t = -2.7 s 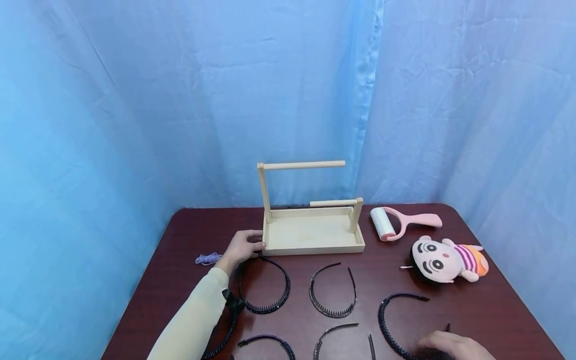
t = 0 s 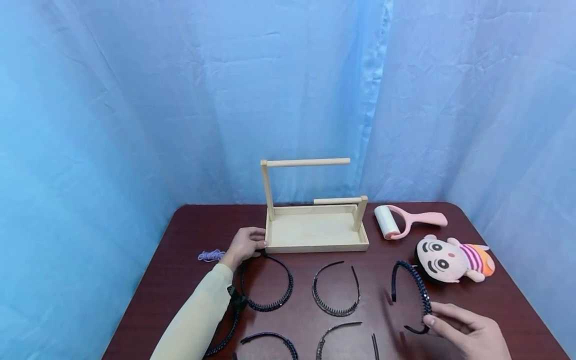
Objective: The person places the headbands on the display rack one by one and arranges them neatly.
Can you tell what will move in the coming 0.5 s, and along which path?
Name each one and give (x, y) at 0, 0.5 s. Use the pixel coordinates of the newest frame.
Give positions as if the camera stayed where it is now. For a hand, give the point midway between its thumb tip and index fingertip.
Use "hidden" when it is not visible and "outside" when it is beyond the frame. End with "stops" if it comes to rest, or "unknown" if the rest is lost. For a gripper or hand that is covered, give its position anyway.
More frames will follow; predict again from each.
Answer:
dark blue beaded headband: (420, 284) (412, 233)
right hand: (429, 306) (417, 263)

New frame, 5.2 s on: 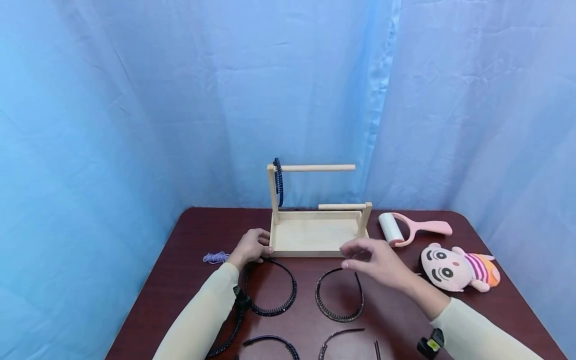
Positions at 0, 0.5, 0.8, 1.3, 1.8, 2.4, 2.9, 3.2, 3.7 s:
silver beaded headband: (338, 318) (338, 318) (338, 318) (337, 317) (338, 316) (338, 317) (341, 302) (342, 287) (353, 239)
right hand: (345, 256) (359, 290) (359, 297) (357, 301) (357, 304) (358, 313) (363, 307) (366, 296) (374, 260)

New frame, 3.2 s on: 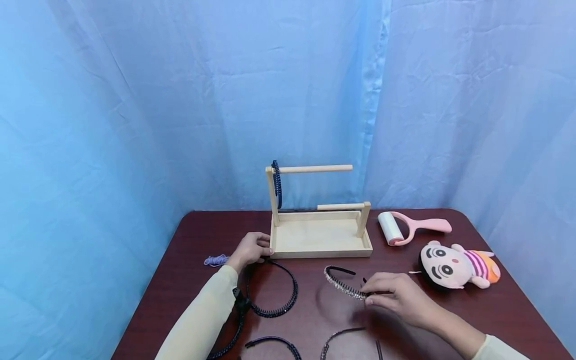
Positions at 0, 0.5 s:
silver beaded headband: (341, 286) (350, 238)
right hand: (366, 295) (372, 258)

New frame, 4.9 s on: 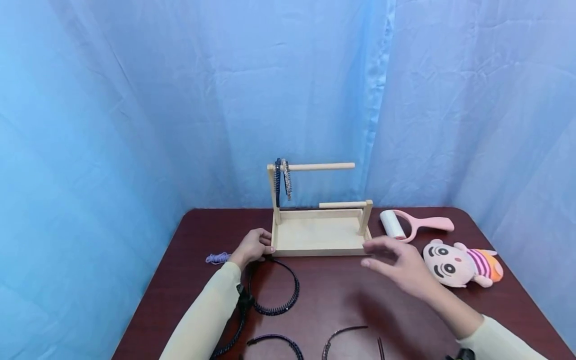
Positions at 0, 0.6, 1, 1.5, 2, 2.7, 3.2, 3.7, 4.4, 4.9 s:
pink beaded headband: (326, 349) (326, 349) (326, 349) (325, 355) (329, 352) (336, 350) (347, 340) (356, 304) (374, 256) (389, 212)
right hand: (367, 253) (393, 342) outside outside outside outside (378, 351) (380, 325) (381, 287) (392, 253)

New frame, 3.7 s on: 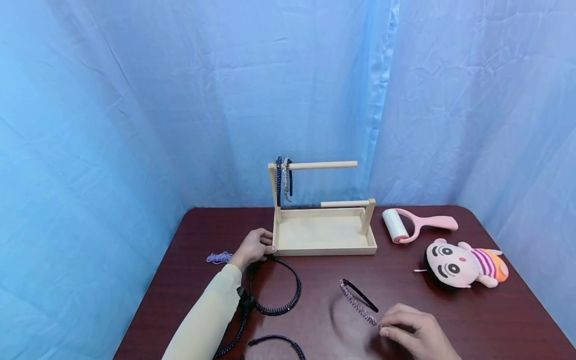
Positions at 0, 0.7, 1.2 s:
pink beaded headband: (358, 305) (377, 256) (393, 212)
right hand: (383, 326) (384, 287) (395, 253)

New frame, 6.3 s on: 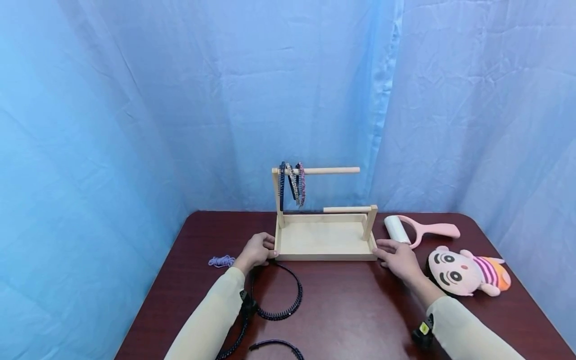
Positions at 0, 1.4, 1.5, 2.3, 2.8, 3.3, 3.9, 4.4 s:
black beaded headband: (241, 338) (241, 338) (241, 338) (241, 338) (244, 334) (242, 330) (236, 315) (228, 304)
left hand: (282, 245) (265, 252) (258, 256) (220, 316) (220, 341) (220, 351) (223, 342) (225, 336)

